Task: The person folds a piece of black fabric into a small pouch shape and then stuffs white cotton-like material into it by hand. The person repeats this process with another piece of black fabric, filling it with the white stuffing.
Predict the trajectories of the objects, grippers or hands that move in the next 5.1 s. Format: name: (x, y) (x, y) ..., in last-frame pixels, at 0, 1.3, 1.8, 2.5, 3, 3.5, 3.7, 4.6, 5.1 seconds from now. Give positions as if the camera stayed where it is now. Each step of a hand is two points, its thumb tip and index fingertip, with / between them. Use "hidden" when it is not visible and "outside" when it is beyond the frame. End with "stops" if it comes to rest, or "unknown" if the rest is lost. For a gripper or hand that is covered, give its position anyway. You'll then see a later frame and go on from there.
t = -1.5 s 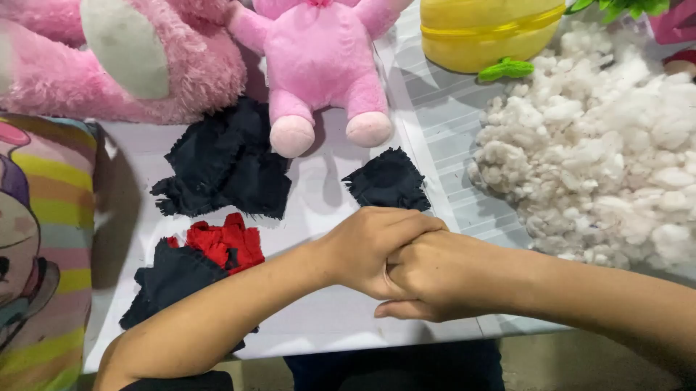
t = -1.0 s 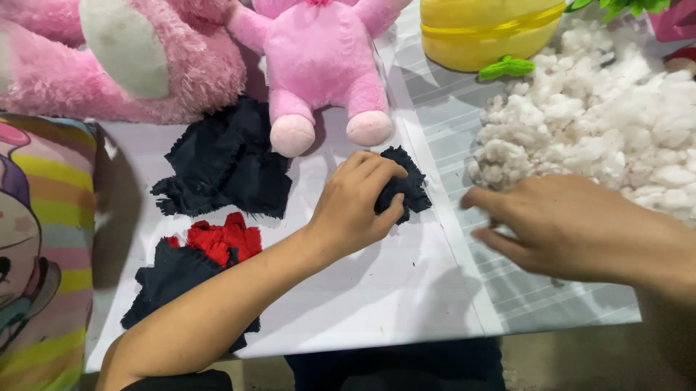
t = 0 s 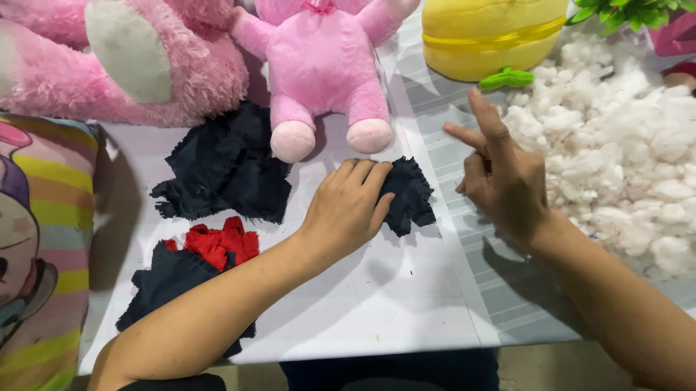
small frayed black fabric piece: (403, 195) (405, 202) (408, 199) (417, 212) (410, 215) stops
left hand: (389, 195)/(388, 172) (388, 189)/(393, 180) (396, 185)/(397, 182) (404, 198)/(405, 188) (407, 197)/(401, 188) (405, 189)/(407, 178) (401, 186)/(406, 182) (403, 187)/(407, 187) (404, 186)/(404, 193)
right hand: (483, 144)/(472, 102) (476, 159)/(463, 184) (416, 186)/(420, 149) (415, 190)/(411, 180) (419, 189)/(415, 184) (419, 189)/(416, 180) (416, 191)/(416, 180) (416, 194)/(415, 186) (414, 197)/(420, 191)

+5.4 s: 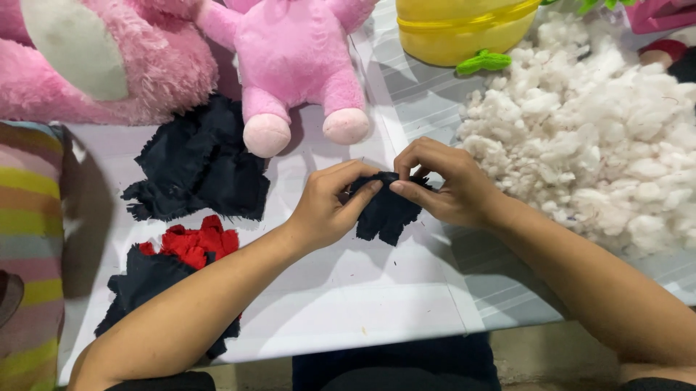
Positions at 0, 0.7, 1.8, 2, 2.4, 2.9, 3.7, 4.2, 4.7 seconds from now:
small frayed black fabric piece: (386, 206) (388, 207) (388, 206) (393, 207) (389, 211) (401, 203) (394, 207) (395, 203) (376, 186)
left hand: (378, 179)/(387, 179) (382, 182)/(385, 182) (383, 183)/(383, 179) (383, 185)/(387, 179) (388, 193)/(384, 184) (393, 194)/(394, 178) (378, 191)/(390, 179) (388, 190)/(392, 171) (374, 186)/(370, 148)
right hand: (392, 184)/(401, 185) (393, 185)/(390, 181) (397, 190)/(391, 184) (397, 186)/(387, 179) (396, 197)/(393, 187) (409, 183)/(407, 179) (404, 184)/(392, 179) (414, 174)/(400, 170) (411, 169)/(400, 167)

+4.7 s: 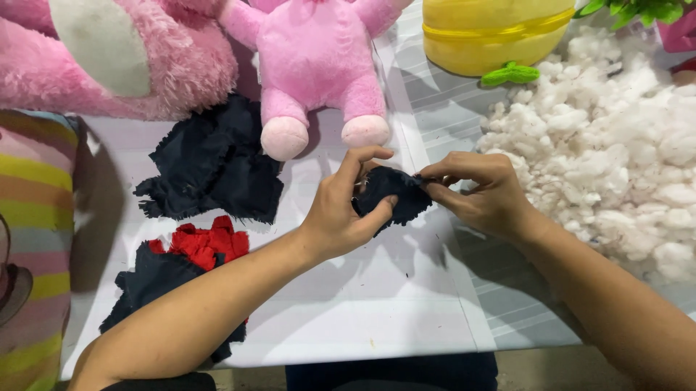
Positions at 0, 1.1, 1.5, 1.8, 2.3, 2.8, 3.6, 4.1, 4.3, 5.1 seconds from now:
small frayed black fabric piece: (391, 197) (390, 188) (392, 184) (392, 184) (392, 183) (394, 188) (403, 184) (395, 182) (394, 186) (401, 181)
left hand: (390, 196)/(389, 158) (382, 186)/(383, 157) (379, 184)/(380, 156) (377, 182)/(378, 153) (377, 183)/(378, 154) (384, 182)/(385, 154) (390, 183)/(387, 175) (389, 182)/(385, 174) (390, 180)/(386, 173) (375, 169)/(390, 184)
right hand: (428, 181)/(418, 178) (425, 188)/(421, 180) (427, 170)/(427, 166) (429, 169)/(420, 168) (470, 133)/(466, 133) (421, 190)/(417, 177) (432, 173)/(431, 175) (418, 184)/(425, 178) (415, 194)/(421, 186) (424, 190)/(411, 173)

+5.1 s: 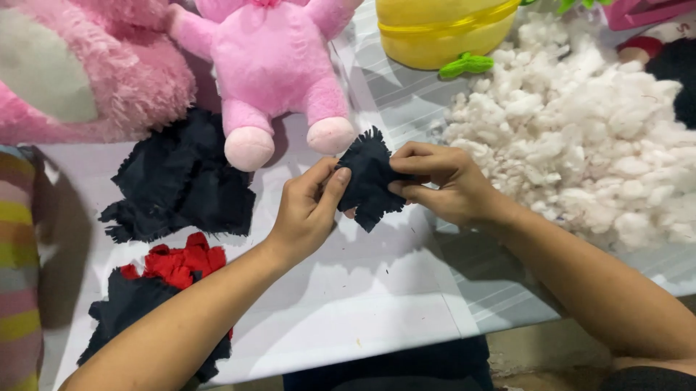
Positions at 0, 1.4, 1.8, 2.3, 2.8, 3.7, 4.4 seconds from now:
small frayed black fabric piece: (370, 179) (374, 191) (378, 186) (376, 181) (386, 181) (379, 185) (384, 191)
left hand: (342, 170)/(359, 183) (353, 177)/(355, 181) (372, 186)/(362, 170) (370, 200)/(367, 190) (361, 191)/(366, 188) (357, 187)/(359, 191) (368, 194)/(365, 197)
right hand: (394, 186)/(378, 170) (380, 203)/(373, 174) (384, 191)/(378, 176) (385, 194)/(378, 174) (391, 189)/(394, 178) (386, 190)/(379, 184) (389, 193)/(385, 193)

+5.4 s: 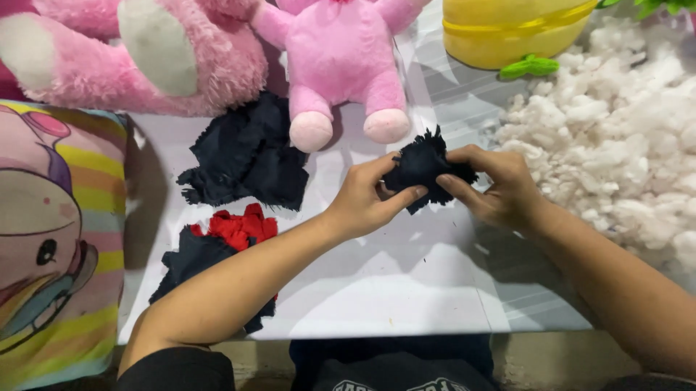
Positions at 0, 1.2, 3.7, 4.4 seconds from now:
small frayed black fabric piece: (424, 169) (453, 158) (521, 262) (491, 264)
stack of red and black fabric pieces: (220, 258) (220, 258) (229, 272) (234, 269)
left hand: (422, 187)/(412, 180) (190, 106)/(210, 153) (210, 265)/(179, 237) (228, 269)/(198, 258)
right hand: (443, 173)/(442, 165) (473, 156)/(482, 146) (563, 261)/(560, 237) (510, 246)/(499, 233)

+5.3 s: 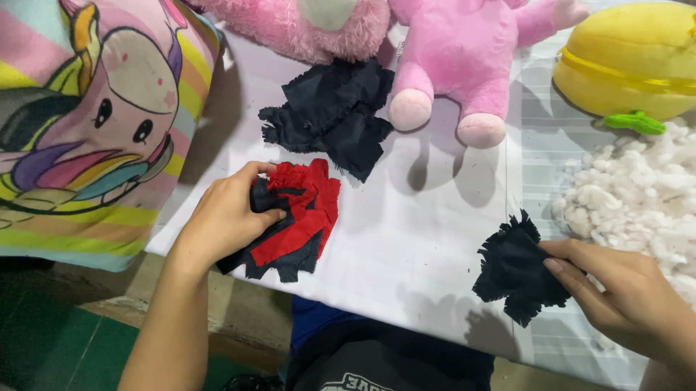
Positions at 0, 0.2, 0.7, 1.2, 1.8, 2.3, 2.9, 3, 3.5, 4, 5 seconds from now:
small frayed black fabric piece: (519, 269) (519, 270) (512, 269) (509, 270) (512, 271) (513, 271) (513, 246) (503, 236) (411, 211) (407, 212) (444, 216)
stack of red and black fabric pieces: (283, 219) (282, 218) (275, 200) (278, 197) (277, 198) (276, 201) (276, 204) (275, 205) (276, 206) (275, 212) (274, 212)
left hand: (278, 215)/(274, 178) (275, 213)/(279, 200) (283, 200)/(268, 165) (268, 193)/(265, 152) (317, 225)/(272, 144) (318, 231)/(296, 154) (309, 202)/(284, 150) (307, 199)/(283, 150) (306, 187)/(276, 151) (306, 194)/(297, 143) (320, 229)/(302, 163)
right hand: (557, 270)/(544, 251) (555, 270)/(539, 253) (546, 270)/(534, 254) (542, 269)/(526, 256) (544, 270)/(529, 254) (544, 269)/(530, 253) (543, 247)/(533, 229) (532, 229)/(523, 216) (433, 201)/(422, 193) (427, 195)/(412, 197) (466, 212)/(457, 207)

